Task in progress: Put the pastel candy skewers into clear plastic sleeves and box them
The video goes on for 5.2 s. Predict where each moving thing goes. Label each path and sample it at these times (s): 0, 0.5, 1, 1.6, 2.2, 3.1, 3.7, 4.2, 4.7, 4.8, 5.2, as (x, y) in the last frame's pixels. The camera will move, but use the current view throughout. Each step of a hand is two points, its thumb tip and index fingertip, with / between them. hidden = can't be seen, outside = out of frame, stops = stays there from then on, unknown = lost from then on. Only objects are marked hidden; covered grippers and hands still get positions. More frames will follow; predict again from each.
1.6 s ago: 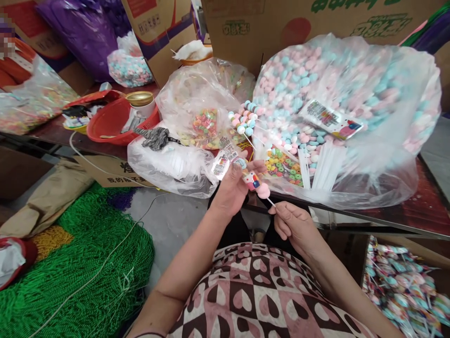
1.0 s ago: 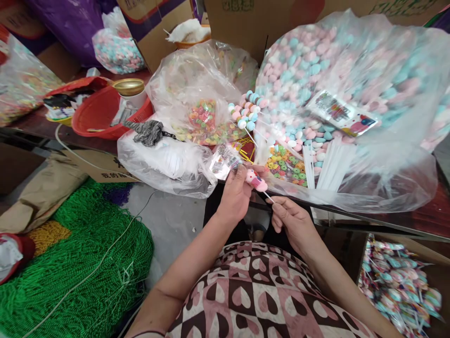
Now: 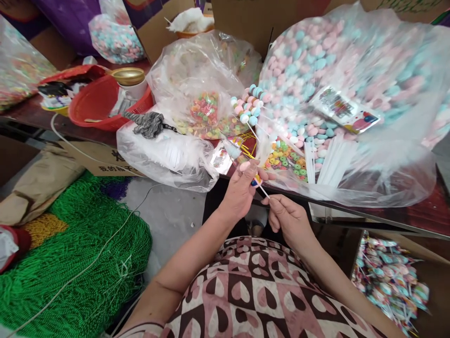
pastel candy skewer: (245, 167) (246, 171) (258, 166) (262, 167) (260, 169) (262, 174) (261, 173) (265, 174) stops
clear printed plastic sleeve: (238, 158) (239, 162) (252, 155) (262, 153) (261, 153) (269, 160) (267, 158) (273, 160) (276, 165) (271, 162) (272, 164)
left hand: (259, 164)/(259, 165) (244, 155)/(251, 159) (271, 175)/(271, 171) (270, 182)/(268, 184) (271, 182)/(267, 191) (264, 183)/(262, 191) (265, 182)/(261, 190) (267, 184)/(262, 193) (266, 186)/(263, 192) (267, 188)/(263, 192) (270, 188)/(264, 193)
right hand: (271, 197)/(263, 202) (267, 199)/(259, 201) (268, 194)/(260, 191) (278, 177)/(270, 174) (269, 177)/(263, 175) (272, 181)/(268, 183) (273, 179)/(270, 182) (269, 182)/(267, 185) (268, 184)/(270, 193) stops

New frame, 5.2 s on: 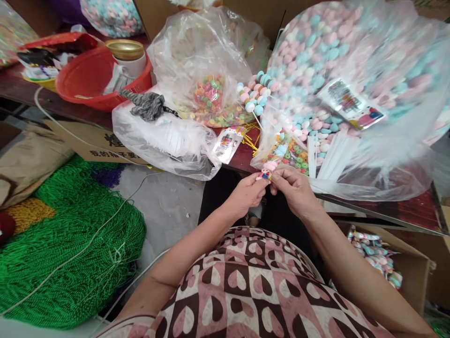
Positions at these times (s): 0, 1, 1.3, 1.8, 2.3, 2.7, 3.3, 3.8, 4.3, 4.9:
left hand: (273, 177)/(267, 183) (274, 179)/(269, 182) (269, 178)/(264, 183) (269, 180)/(268, 180) (269, 179)/(268, 181) (273, 178)/(268, 181) (270, 181)/(267, 182) (273, 182)/(274, 180) (272, 184)/(273, 178) (273, 185)/(275, 168)
right hand: (270, 174)/(272, 184) (271, 178)/(273, 185) (273, 179)/(271, 180) (272, 177)/(269, 177) (275, 177)/(270, 175) stops

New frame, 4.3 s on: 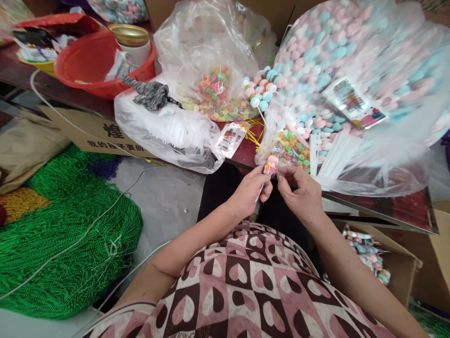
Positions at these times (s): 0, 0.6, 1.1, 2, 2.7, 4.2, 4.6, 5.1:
pastel candy skewer: (271, 163) (274, 164) (274, 160) (273, 161) (275, 163) (282, 152) (270, 145) (273, 142)
clear printed plastic sleeve: (275, 152) (277, 153) (278, 148) (278, 150) (283, 153) (280, 139) (267, 133) (271, 134)
left hand: (274, 178)/(276, 172) (275, 179)/(277, 164) (278, 176)/(274, 184) (270, 183)/(267, 161) (273, 179)/(267, 161) (295, 170)/(301, 176) (287, 156)/(290, 168) (283, 164)/(293, 176)
right hand: (279, 176)/(275, 172) (278, 175)/(273, 173) (279, 177)/(274, 175) (273, 174)/(273, 172) (273, 181)/(270, 183) (286, 175)/(277, 186) (279, 182)/(269, 186) (277, 175)/(273, 196)

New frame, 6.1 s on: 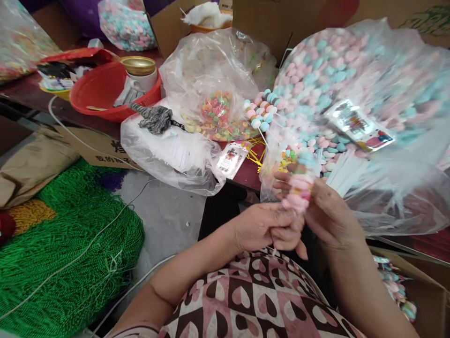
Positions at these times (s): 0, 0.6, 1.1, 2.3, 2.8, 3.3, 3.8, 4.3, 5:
pastel candy skewer: (300, 188) (272, 173) (219, 155) (222, 159) (219, 158) (220, 158) stops
clear printed plastic sleeve: (302, 178) (277, 168) (219, 148) (223, 152) (219, 153) (220, 152) (222, 153) stops
left hand: (300, 210)/(291, 228) (264, 187)/(271, 199) (223, 167)/(228, 177) (227, 167)/(232, 176) (224, 167)/(228, 176) (225, 168)/(229, 177) (227, 169)/(231, 177) stops
right hand: (318, 190)/(295, 174) (268, 174)/(273, 165) (263, 160)/(259, 162) (263, 157)/(260, 159) (245, 162)/(243, 161) (253, 159)/(251, 161) (255, 160)/(252, 160) (252, 155)/(251, 156) (258, 157)/(256, 159)

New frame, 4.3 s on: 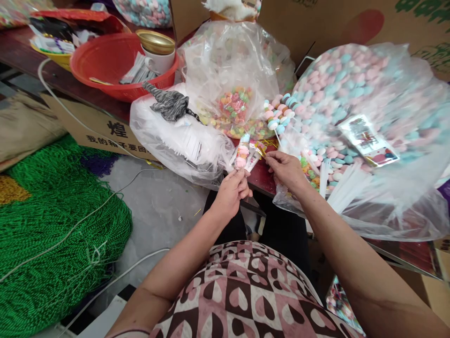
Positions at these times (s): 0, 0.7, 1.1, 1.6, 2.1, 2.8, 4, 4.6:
pastel candy skewer: (242, 156) (242, 156) (241, 155) (257, 159) (281, 168) (291, 170) (294, 171) (283, 181)
clear printed plastic sleeve: (243, 149) (244, 149) (243, 150) (260, 153) (286, 161) (297, 162) (299, 165) (282, 170)
gold twist tie: (262, 153) (263, 153) (262, 154) (256, 173) (266, 179) (282, 185) (287, 190) (290, 204)
left hand: (247, 165)/(248, 175) (247, 165)/(250, 175) (247, 165)/(248, 176) (261, 173)/(257, 183) (274, 177)/(275, 194) (286, 176)/(285, 195) (275, 160)/(291, 183) (292, 197)/(285, 189)
right hand: (266, 156)/(263, 157) (271, 158)/(268, 160) (270, 158)/(269, 160) (263, 176)/(259, 176) (275, 183)/(275, 192) (284, 185)/(283, 189) (300, 192)/(287, 196) (291, 202)/(287, 209)

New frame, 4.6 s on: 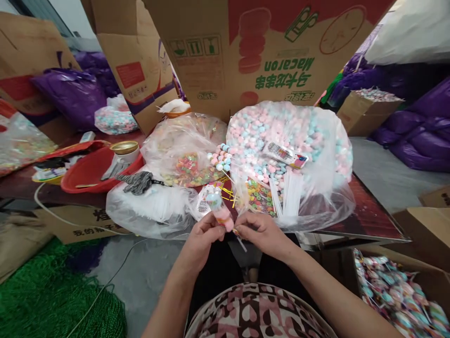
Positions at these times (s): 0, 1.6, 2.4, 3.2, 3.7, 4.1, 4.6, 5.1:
grey knitted cloth: (139, 182) (139, 182) (139, 182) (139, 182) (139, 182) (147, 185) stops
left hand: (227, 224)/(226, 219) (137, 208)/(146, 201) (139, 153)/(135, 154) (124, 148)/(126, 149) (132, 169)/(133, 179) (149, 184)/(153, 185) (150, 186)/(155, 189) (151, 186)/(156, 190)

